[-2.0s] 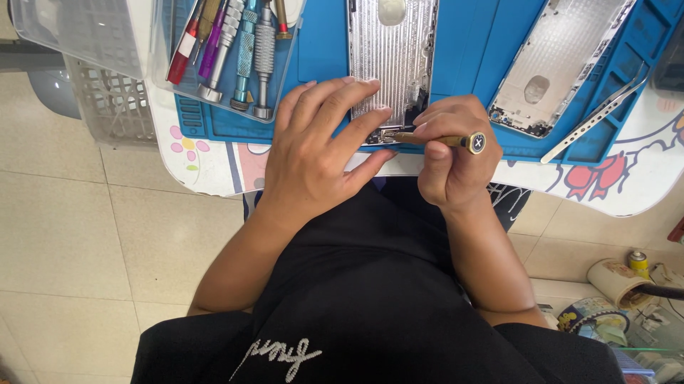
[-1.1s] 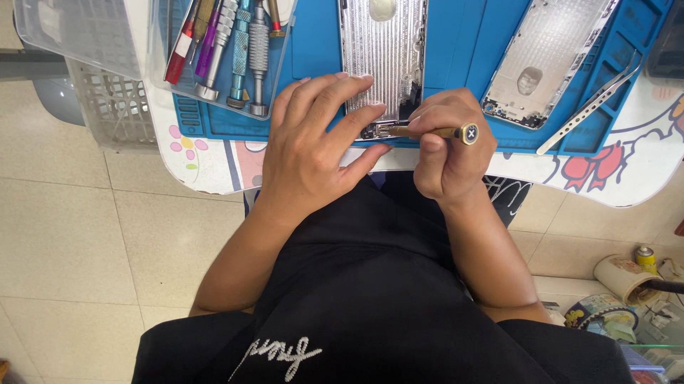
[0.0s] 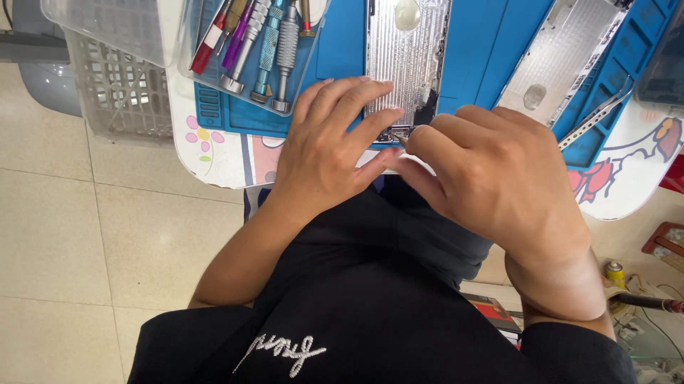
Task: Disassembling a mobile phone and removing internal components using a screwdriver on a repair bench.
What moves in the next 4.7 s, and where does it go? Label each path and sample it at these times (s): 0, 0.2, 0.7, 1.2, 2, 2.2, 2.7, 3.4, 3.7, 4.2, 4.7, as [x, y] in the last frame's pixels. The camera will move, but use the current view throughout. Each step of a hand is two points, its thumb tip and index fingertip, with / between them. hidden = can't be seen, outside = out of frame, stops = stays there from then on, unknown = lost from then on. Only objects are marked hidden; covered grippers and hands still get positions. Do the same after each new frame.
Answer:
gold precision screwdriver: [410, 142] [415, 143] [429, 146] [422, 148] [448, 150] [452, 150] [457, 151] [508, 131] [492, 139] [497, 134] [498, 132]
left hand: [399, 152]/[397, 114] [398, 151]/[395, 114] [398, 155]/[397, 115] [401, 155]/[397, 116] [400, 154]/[396, 117] [401, 151]/[396, 116] [397, 142]/[397, 129] [397, 148]/[401, 142] [398, 150]/[405, 146] stops
right hand: [400, 156]/[434, 155] [399, 149]/[429, 144] [406, 157]/[421, 129] [410, 159]/[410, 134] [424, 152]/[407, 128] [434, 151]/[422, 121] [442, 161]/[430, 117] [484, 128]/[522, 128] [472, 133]/[506, 135] [478, 129]/[509, 134] [482, 126]/[512, 131]

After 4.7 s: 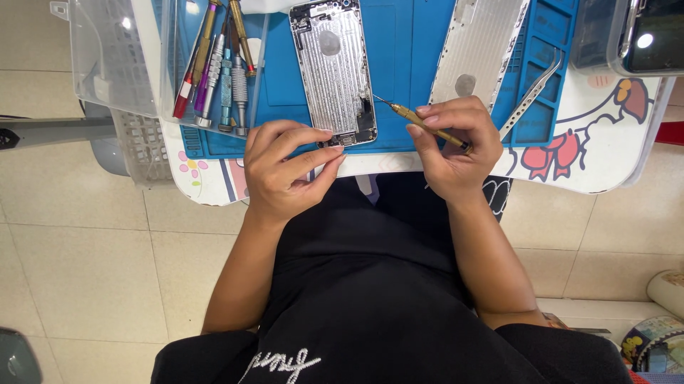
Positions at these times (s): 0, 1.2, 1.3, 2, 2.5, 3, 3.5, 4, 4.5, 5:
gold precision screwdriver: [425, 125] [500, 83] [500, 80] [505, 57] [509, 55] [504, 56] [501, 63] [461, 80] [450, 94] [453, 96]
left hand: [342, 154]/[338, 151] [405, 31]/[401, 21] [415, 11]/[407, 4] outside [405, 21]/outside [392, 24]/outside outside [342, 120]/[338, 112] [343, 137]/[338, 127] [346, 134]/[337, 129]
right hand: [413, 123]/[433, 121] [440, 116]/[469, 114] [440, 117]/[469, 115] [435, 119]/[465, 115] [435, 119]/[463, 115] [433, 119]/[461, 113] [434, 119]/[461, 113] [432, 115]/[460, 111] stops

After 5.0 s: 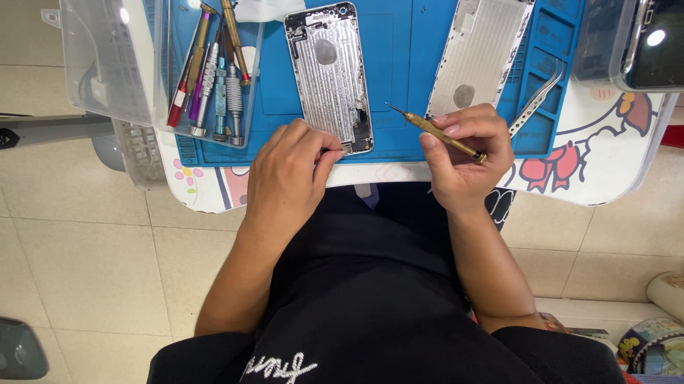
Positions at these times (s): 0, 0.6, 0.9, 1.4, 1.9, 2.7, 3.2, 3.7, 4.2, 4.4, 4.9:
gold precision screwdriver: [440, 134] [438, 132] [437, 132] [437, 134] [434, 133] [405, 113] [402, 104] stops
small metal bracket: hidden hidden hidden hidden hidden [339, 166] [357, 168] [374, 165] stops
left hand: [342, 152]/[333, 147] [344, 153]/[341, 142] [345, 153]/[345, 142] [350, 152]/[344, 145] [346, 152]/[341, 147] [338, 162]/[330, 161] [352, 168]/[352, 148] [365, 164]/[359, 132] stops
right hand: [426, 132]/[454, 130] [425, 131]/[452, 129] [424, 131]/[451, 129] [424, 130]/[449, 129] [423, 130]/[449, 130] [406, 131]/[398, 135] [384, 140]/[374, 130] [376, 167]/[382, 156] stops

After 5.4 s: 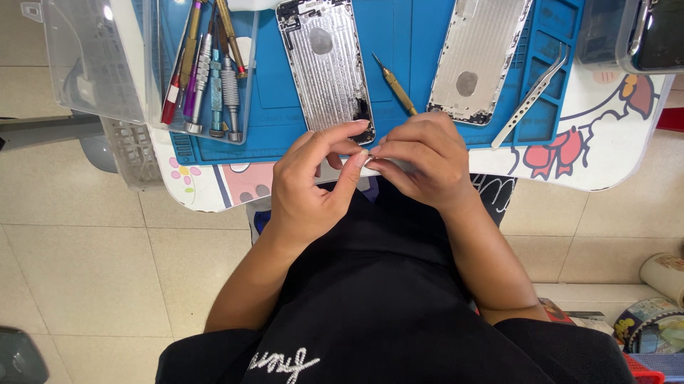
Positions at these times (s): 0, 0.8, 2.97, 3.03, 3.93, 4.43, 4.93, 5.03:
gold precision screwdriver: [400, 92] [400, 92] [400, 92] [400, 92] [393, 105] [393, 115] [389, 122] [400, 121]
small metal bracket: [370, 157] [374, 154] outside stops
left hand: [365, 154]/[361, 124] [338, 141]/[330, 120] [336, 148]/[325, 120] [336, 147]/[325, 120] [331, 146]/[324, 122] [327, 145]/[321, 120] [315, 137]/[310, 114] [316, 136]/[311, 113]

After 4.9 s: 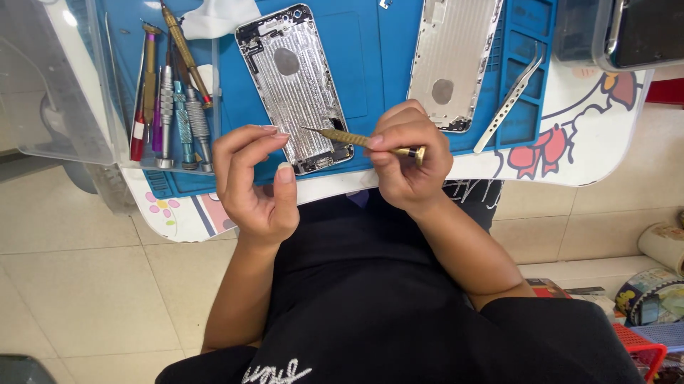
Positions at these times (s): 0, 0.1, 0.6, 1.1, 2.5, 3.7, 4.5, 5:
gold precision screwdriver: [363, 141] [374, 139] [385, 154] [359, 187] [339, 175] [358, 162] [357, 164] [348, 177]
left hand: [287, 162]/[280, 138] [288, 160]/[281, 136] [309, 164]/[297, 141] [343, 183]/[337, 166] [333, 178]/[324, 158] [298, 175]/[295, 144] [300, 171]/[298, 144] [295, 173]/[295, 147]
right hand: [371, 150]/[381, 137] [385, 152]/[391, 137] [376, 150]/[390, 143] [342, 212]/[349, 170] [416, 43]/[410, 6] [362, 165]/[359, 158] [361, 166]/[356, 157] [344, 178]/[351, 163]

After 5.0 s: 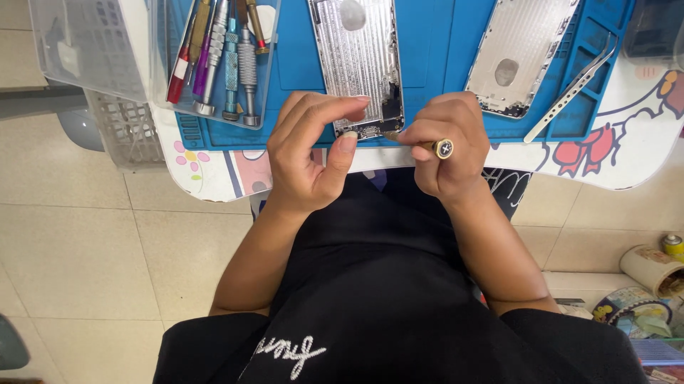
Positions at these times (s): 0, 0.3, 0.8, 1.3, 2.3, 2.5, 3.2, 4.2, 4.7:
gold precision screwdriver: [415, 142] [405, 145] [381, 135] hidden hidden [444, 134] [472, 133] [530, 95] [540, 91]
left hand: [358, 131]/[360, 104] [357, 135]/[360, 105] [357, 134]/[361, 104] [354, 133]/[359, 104] [354, 131]/[359, 104] [356, 131]/[362, 105] [391, 142]/[385, 132] [399, 114]/[390, 116] outside
right hand: [409, 143]/[409, 131] [384, 151]/[403, 136] [387, 140]/[414, 139] [382, 160]/[391, 134] [415, 148]/[382, 131] [422, 141]/[408, 117] [453, 144]/[453, 106] [510, 91]/[563, 81] [519, 88]/[568, 82]

